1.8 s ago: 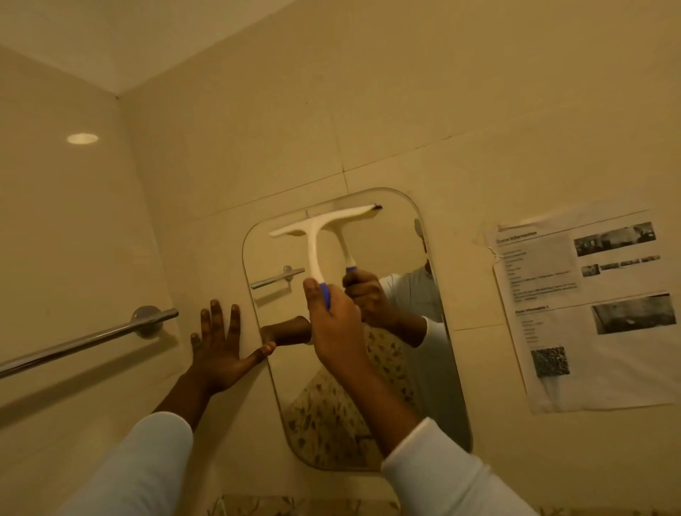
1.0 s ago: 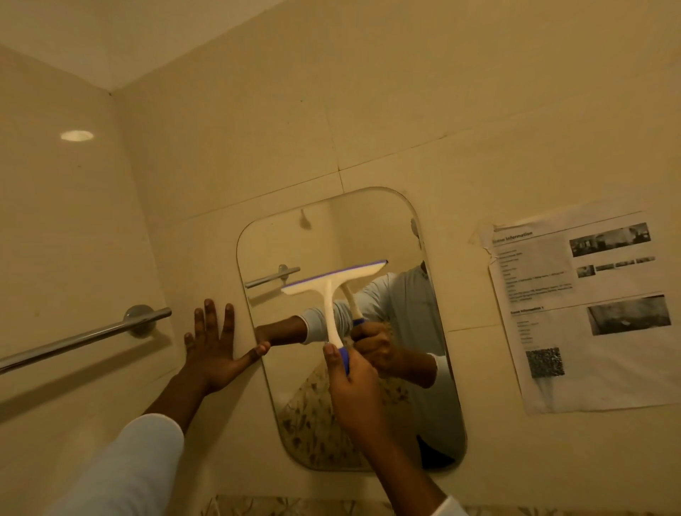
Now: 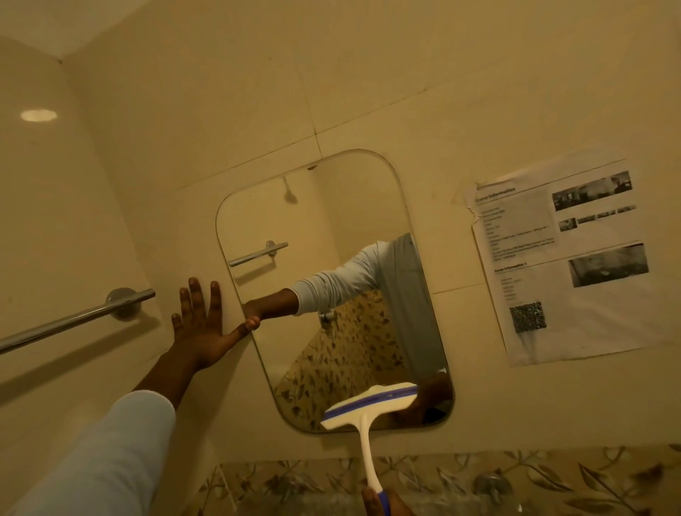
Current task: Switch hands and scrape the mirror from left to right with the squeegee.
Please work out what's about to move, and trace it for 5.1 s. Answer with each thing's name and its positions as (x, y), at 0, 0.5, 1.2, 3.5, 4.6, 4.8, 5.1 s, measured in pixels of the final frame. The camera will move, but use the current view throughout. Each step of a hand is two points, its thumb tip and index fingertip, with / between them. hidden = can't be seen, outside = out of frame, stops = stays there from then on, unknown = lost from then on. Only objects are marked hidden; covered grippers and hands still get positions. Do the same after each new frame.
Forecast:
white squeegee with blue grip: hidden hidden (325, 193) hidden (275, 220) (298, 214) (336, 201)

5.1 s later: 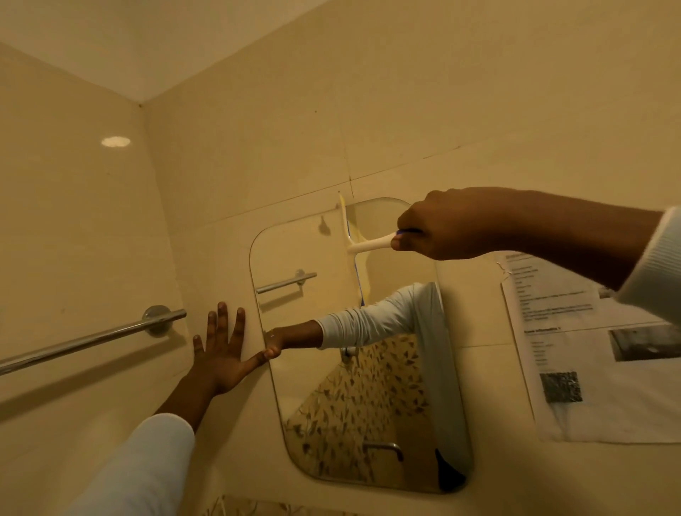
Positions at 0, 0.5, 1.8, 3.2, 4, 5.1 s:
white squeegee with blue grip: (363, 247) (443, 232) (283, 258) (461, 236) (272, 337) (328, 341)
right hand: (391, 241)/(411, 246) (483, 230)/(508, 240) (299, 253)/(321, 257) (522, 240)/(542, 252) (290, 333)/(313, 333) (352, 346)/(360, 333)

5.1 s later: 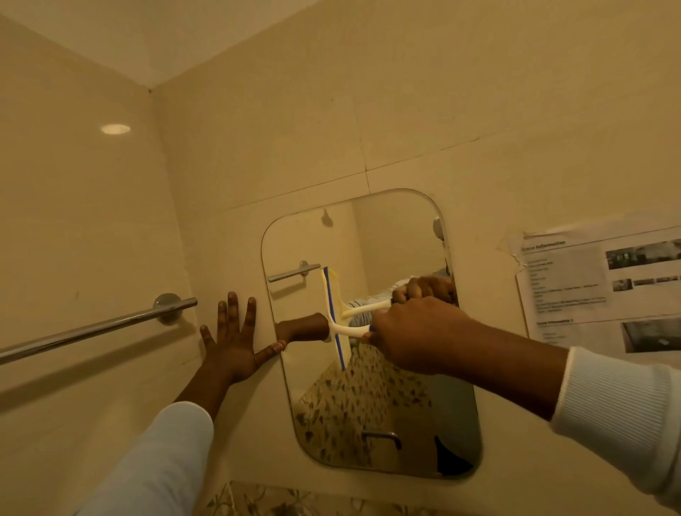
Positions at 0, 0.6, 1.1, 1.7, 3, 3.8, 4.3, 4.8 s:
white squeegee with blue grip: (343, 330) (446, 324) (479, 327) (313, 399) (372, 391) (505, 395) (355, 472) (304, 449)
left hand: (281, 344)/(250, 300) (280, 345)/(252, 300) (282, 346)/(251, 301) (281, 357)/(249, 298) (286, 355)/(249, 300) stops
right hand: (367, 335)/(374, 322) (480, 333)/(499, 330) (518, 342)/(543, 342) (339, 405)/(356, 403) (399, 400)/(412, 391) (550, 426)/(562, 421) (383, 491)/(401, 481) (323, 459)/(330, 446)

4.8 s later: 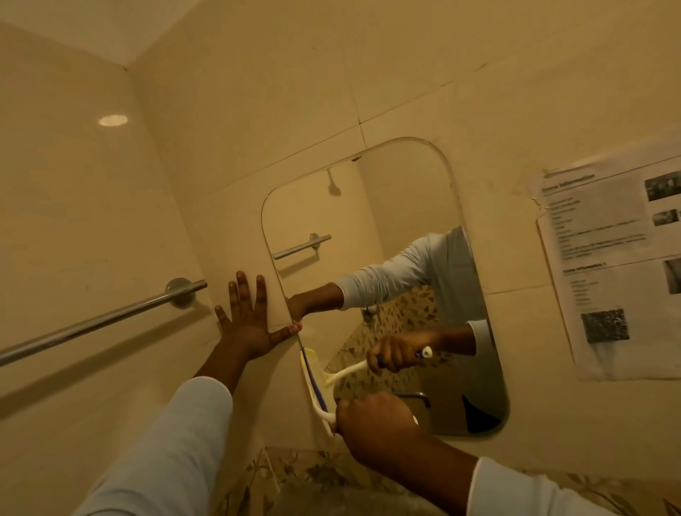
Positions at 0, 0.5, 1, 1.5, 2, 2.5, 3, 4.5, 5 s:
white squeegee with blue grip: (326, 416) (368, 419) (455, 417) (509, 418) (510, 423) (327, 449) (350, 432) (477, 381) (264, 252)
right hand: (345, 425)/(352, 411) (384, 430)/(400, 420) (486, 438)/(497, 424) (544, 449)/(558, 435) (545, 461)/(570, 464) (349, 466)/(350, 458) (366, 449)/(369, 441) (518, 404)/(550, 412) (292, 254)/(299, 253)

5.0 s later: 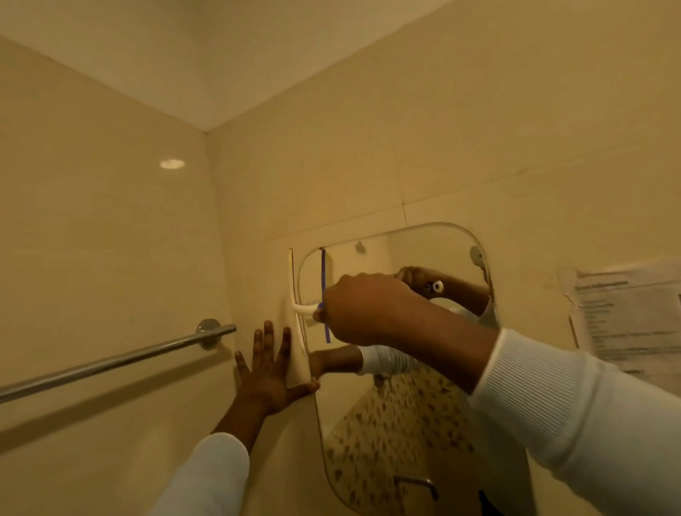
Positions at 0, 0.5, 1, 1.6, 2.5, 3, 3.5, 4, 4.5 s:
white squeegee with blue grip: (302, 310) (315, 297) (376, 281) (471, 267) (350, 335) (313, 344) (369, 345) (472, 338) (518, 338)
right hand: (329, 316)/(334, 314) (331, 296)/(342, 294) (398, 279)/(413, 277) (511, 267)/(548, 277) (385, 345)/(395, 341) (337, 361)/(346, 344) (400, 358)/(397, 341) (512, 347)/(536, 350) (563, 354)/(604, 364)

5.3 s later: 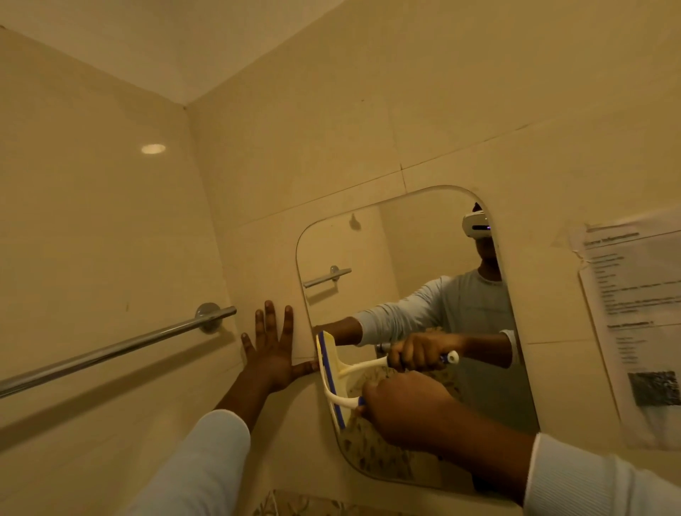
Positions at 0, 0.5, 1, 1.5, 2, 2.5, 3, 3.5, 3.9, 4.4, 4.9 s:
white squeegee with blue grip: (339, 400) (372, 401) (498, 388) (561, 395) (387, 481) (383, 472) (520, 507) (519, 507) (373, 391) (318, 329) (307, 285)
left hand: (322, 366)/(285, 307) (324, 364)/(285, 307) (324, 365)/(285, 307) (326, 366)/(285, 308) (339, 368)/(298, 309) (325, 365)/(284, 307) stops
right hand: (361, 406)/(376, 400) (394, 406)/(403, 397) (538, 405)/(560, 405) (643, 444)/(647, 438) (409, 494)/(427, 487) (401, 484)/(420, 477) outside outside (393, 399)/(413, 404) (339, 331)/(356, 329) (325, 283)/(342, 283)

